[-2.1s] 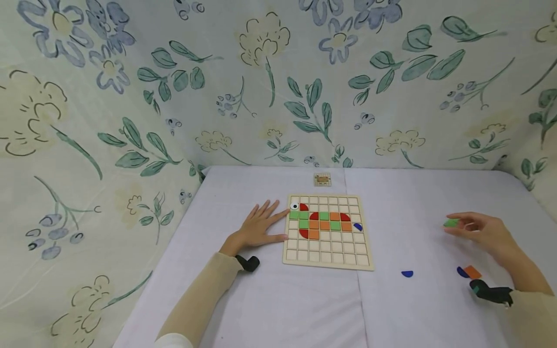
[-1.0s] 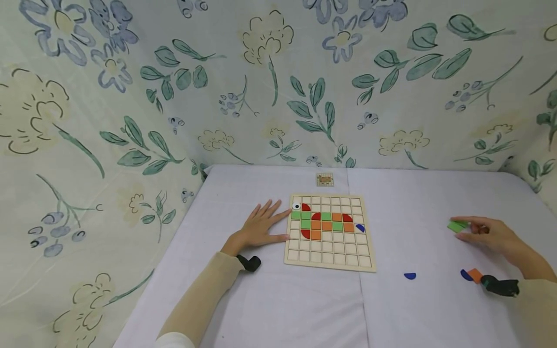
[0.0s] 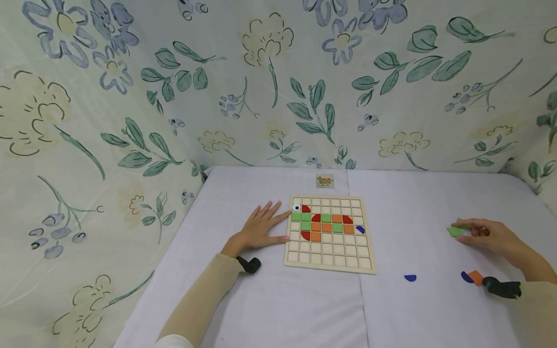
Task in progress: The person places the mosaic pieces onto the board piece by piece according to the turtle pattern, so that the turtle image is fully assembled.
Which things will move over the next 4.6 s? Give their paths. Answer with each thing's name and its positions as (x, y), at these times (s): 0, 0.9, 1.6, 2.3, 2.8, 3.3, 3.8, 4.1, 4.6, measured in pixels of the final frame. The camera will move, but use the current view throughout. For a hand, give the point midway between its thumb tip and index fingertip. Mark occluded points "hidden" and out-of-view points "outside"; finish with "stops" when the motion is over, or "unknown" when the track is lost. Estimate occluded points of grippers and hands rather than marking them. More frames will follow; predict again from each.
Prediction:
green square tile: (455, 232) (450, 229) (405, 224) (357, 234) (335, 237) (327, 237) stops
right hand: (461, 233) (458, 232) (414, 230) (363, 237) (341, 239) (333, 239) stops

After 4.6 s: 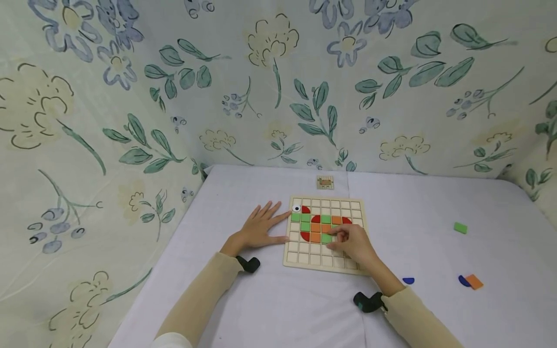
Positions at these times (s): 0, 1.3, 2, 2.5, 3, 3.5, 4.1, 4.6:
orange square tile: (474, 281) (474, 281) (474, 281) (474, 281) (476, 282) (475, 282) (472, 280) (470, 270)
right hand: (333, 241) (402, 234) (465, 262) (479, 277) (481, 283) (482, 285) (480, 280) (478, 271)

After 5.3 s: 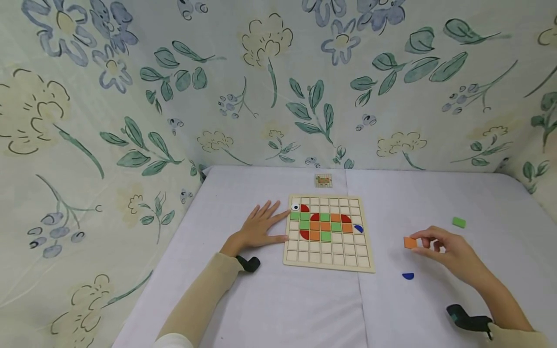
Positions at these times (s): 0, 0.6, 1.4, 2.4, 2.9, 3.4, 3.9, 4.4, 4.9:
orange square tile: (410, 243) (359, 238) (337, 237) stops
right hand: (418, 246) (365, 240) (342, 239) (342, 238) (352, 231) (390, 219) (440, 218) (469, 220) (469, 223)

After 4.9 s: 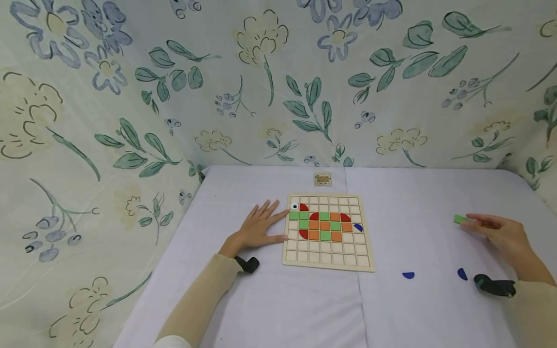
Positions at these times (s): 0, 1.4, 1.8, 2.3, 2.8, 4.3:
green square tile: (460, 219) (458, 219) (435, 216) (395, 221) (364, 230) (348, 236)
right hand: (471, 221) (469, 218) (445, 218) (402, 224) (371, 233) (354, 238)

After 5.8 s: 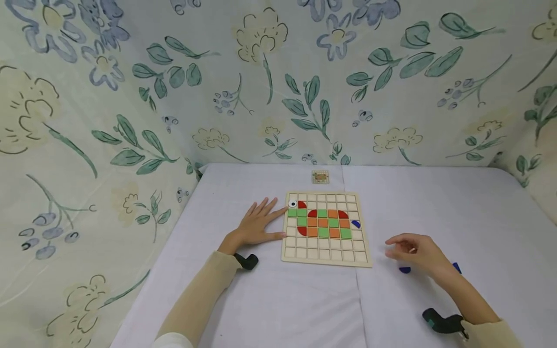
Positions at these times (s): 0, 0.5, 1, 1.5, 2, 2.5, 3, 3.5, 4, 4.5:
right hand: (391, 250) (411, 271) (414, 276) (414, 275) (411, 271) (411, 267) (410, 270) stops

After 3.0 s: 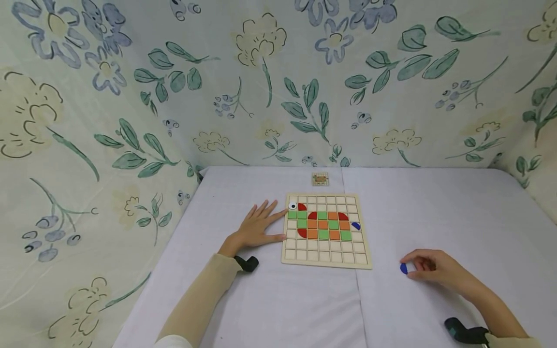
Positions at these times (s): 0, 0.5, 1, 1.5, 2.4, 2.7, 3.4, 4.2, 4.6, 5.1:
blue semicircle tile: (404, 268) (405, 270) (405, 269) (404, 270) (363, 251) (338, 247) (314, 245) stops
right hand: (410, 271) (411, 274) (407, 273) (408, 273) (368, 254) (343, 250) (317, 248) (316, 249) (319, 246) (350, 239)

